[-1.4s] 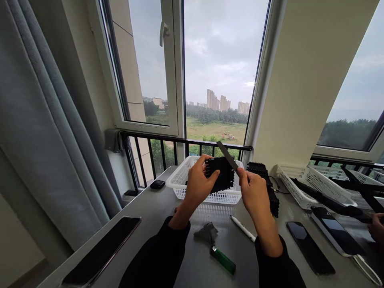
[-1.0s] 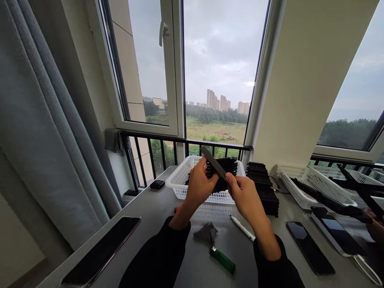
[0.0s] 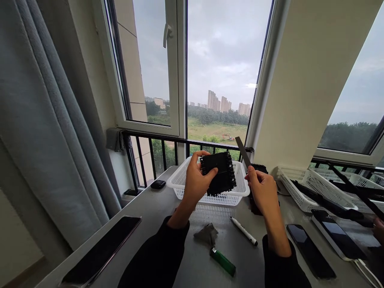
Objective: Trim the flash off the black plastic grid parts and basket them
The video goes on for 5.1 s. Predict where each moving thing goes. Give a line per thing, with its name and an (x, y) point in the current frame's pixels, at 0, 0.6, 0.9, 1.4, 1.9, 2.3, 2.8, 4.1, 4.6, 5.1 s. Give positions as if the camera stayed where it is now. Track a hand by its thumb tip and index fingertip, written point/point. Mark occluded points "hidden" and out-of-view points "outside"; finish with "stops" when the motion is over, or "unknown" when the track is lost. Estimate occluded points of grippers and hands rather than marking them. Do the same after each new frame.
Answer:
metal file with black and yellow handle: (249, 166) (257, 172) (260, 165) (235, 177) (236, 176) (243, 173) (242, 173) (264, 168) (259, 173) (257, 174)
left hand: (218, 169)/(209, 156) (224, 171)/(211, 162) (223, 170)/(216, 161) (221, 169)/(214, 164) (220, 167)/(211, 163) (218, 165)/(210, 160) (218, 165)/(210, 161) (220, 168)/(214, 163) (220, 167)/(213, 161) (217, 160)/(213, 159)
right hand: (245, 168)/(243, 182) (240, 170)/(242, 174) (254, 164)/(252, 174) (234, 172)/(245, 184) (238, 169)/(249, 183) (243, 167)/(253, 183) (246, 166)/(254, 182) (250, 164)/(256, 170) (244, 168)/(245, 174) (246, 166)/(246, 174)

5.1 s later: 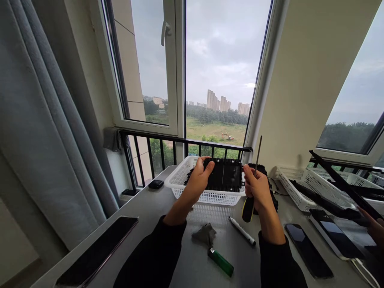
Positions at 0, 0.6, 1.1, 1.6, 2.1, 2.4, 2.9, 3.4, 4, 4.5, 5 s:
black plastic grid part: (224, 174) (226, 179) (218, 174) (218, 175) (218, 175) (218, 175) (218, 171) (224, 169) (226, 164) (222, 160) (219, 159)
metal file with black and yellow handle: (255, 174) (255, 173) (230, 175) (229, 176) (232, 174) (229, 176) (245, 182) (253, 178) (257, 169) (234, 179) (235, 180)
left hand: (215, 160)/(211, 159) (228, 175)/(224, 167) (220, 170)/(213, 165) (219, 170)/(212, 165) (219, 169)/(212, 165) (219, 169)/(213, 165) (220, 167)/(212, 160) (219, 162)/(217, 159) (218, 164)/(217, 158) (208, 156)/(207, 158) (213, 160)/(206, 157)
right hand: (244, 166)/(244, 174) (238, 167)/(240, 173) (227, 172)/(230, 189) (228, 172)/(230, 189) (230, 172)/(231, 188) (229, 173)/(231, 190) (238, 168)/(233, 175) (239, 170)/(239, 165) (250, 164)/(247, 174) (229, 177)/(239, 193) (227, 177)/(239, 193)

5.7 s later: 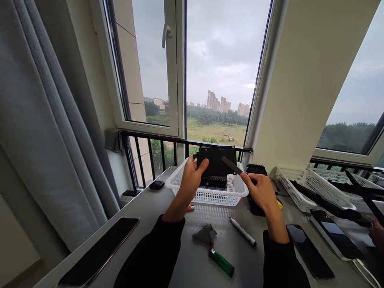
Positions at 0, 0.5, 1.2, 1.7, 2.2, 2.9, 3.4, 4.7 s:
black plastic grid part: (217, 162) (224, 165) (229, 159) (225, 162) (213, 172) (213, 172) (214, 174) (215, 175)
metal file with black and yellow handle: (247, 178) (256, 172) (247, 177) (241, 181) (245, 172) (245, 181) (242, 181) (241, 184)
left hand: (211, 159)/(205, 155) (218, 164)/(213, 159) (234, 179)/(228, 169) (227, 176)/(216, 165) (211, 172)/(195, 159) (213, 171)/(192, 162) (212, 173)/(194, 163) (214, 173)/(198, 163)
right hand: (240, 174)/(244, 189) (243, 168)/(250, 178) (231, 170)/(233, 164) (225, 180)/(225, 166) (244, 170)/(242, 184) (238, 177)/(243, 189) (237, 178)/(243, 192) (236, 179)/(245, 193)

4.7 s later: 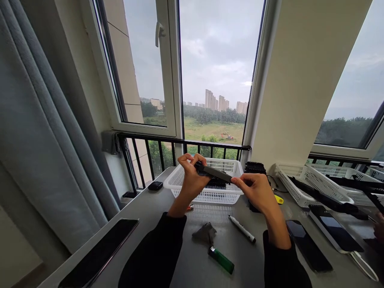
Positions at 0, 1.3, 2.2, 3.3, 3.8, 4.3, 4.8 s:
black plastic grid part: (212, 174) (214, 174) (221, 175) (219, 170) (215, 169) (218, 172) (223, 185)
metal file with black and yellow handle: (238, 182) (242, 175) (241, 175) (241, 179) (243, 179) (244, 181) (279, 188)
left hand: (211, 172)/(194, 163) (213, 175)/(196, 163) (212, 174)/(210, 170) (214, 171)/(213, 165) (210, 171)/(208, 166) (212, 174)/(214, 170) (218, 185)/(216, 178)
right hand: (233, 177)/(242, 191) (231, 177)/(237, 182) (233, 173)/(235, 169) (236, 175)/(249, 190) (237, 176)/(250, 188) (238, 177)/(250, 190) (263, 173)/(252, 186)

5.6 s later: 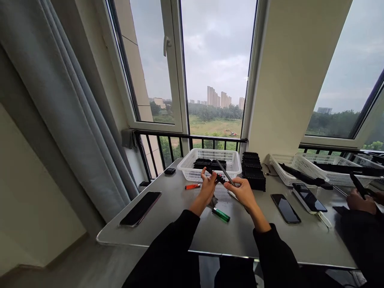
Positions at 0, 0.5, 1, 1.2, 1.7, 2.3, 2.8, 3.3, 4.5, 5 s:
black plastic grid part: (217, 177) (203, 170) (203, 177) (204, 177) (204, 178) (205, 179) (207, 181) (207, 181) (205, 180) (213, 187)
metal file with black and yellow handle: (233, 184) (233, 196) (231, 203) (228, 202) (234, 203) stops
white marker pen: (233, 196) (233, 196) (233, 196) (233, 196) (229, 190) (230, 187) (224, 178) (225, 185) stops
gray sandpaper scrap: (212, 202) (212, 202) (212, 202) (212, 202) (212, 202) (212, 202) (212, 202) (212, 202) (228, 182) (225, 182)
left hand: (214, 170)/(209, 166) (199, 165)/(206, 166) (195, 170)/(204, 169) (196, 170)/(204, 170) (198, 171)/(206, 171) (198, 173)/(207, 173) (199, 173)/(208, 175) (198, 172)/(211, 173) (197, 170)/(208, 170) (207, 175)/(218, 176)
right hand: (225, 182)/(225, 185) (233, 198)/(232, 198) (233, 204)/(231, 203) (231, 199)/(230, 196) (228, 189)/(227, 189) (234, 190)/(234, 189) (230, 183)/(231, 179) (233, 193)/(228, 191) (228, 183)/(229, 181) (227, 188)/(224, 175)

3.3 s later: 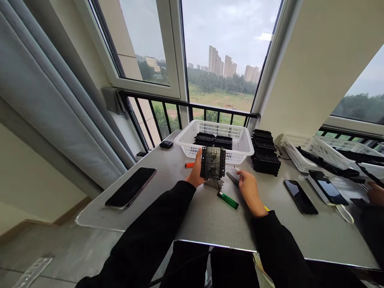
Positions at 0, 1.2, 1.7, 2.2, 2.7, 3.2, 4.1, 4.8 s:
black plastic grid part: (213, 162) (211, 161) (221, 170) (209, 160) (212, 163) (217, 167) (222, 170) (214, 165)
white marker pen: (239, 172) (253, 185) stops
gray sandpaper scrap: (214, 183) (238, 165) (235, 166) (230, 177) (225, 179) (228, 170) (227, 171) (217, 183)
left hand: (202, 150)/(218, 153) (200, 148)/(215, 149) (213, 155)/(227, 158) (199, 148)/(213, 148) (202, 149)/(216, 150) (209, 152)/(222, 152) (217, 158)/(222, 158) (205, 152)/(219, 153)
right hand: (242, 177)/(235, 175) (238, 166)/(239, 164) (237, 173)/(235, 158) (232, 178)/(227, 168) (228, 186)/(220, 178) (231, 179)/(226, 162) (226, 181)/(225, 163) (219, 186)/(218, 184)

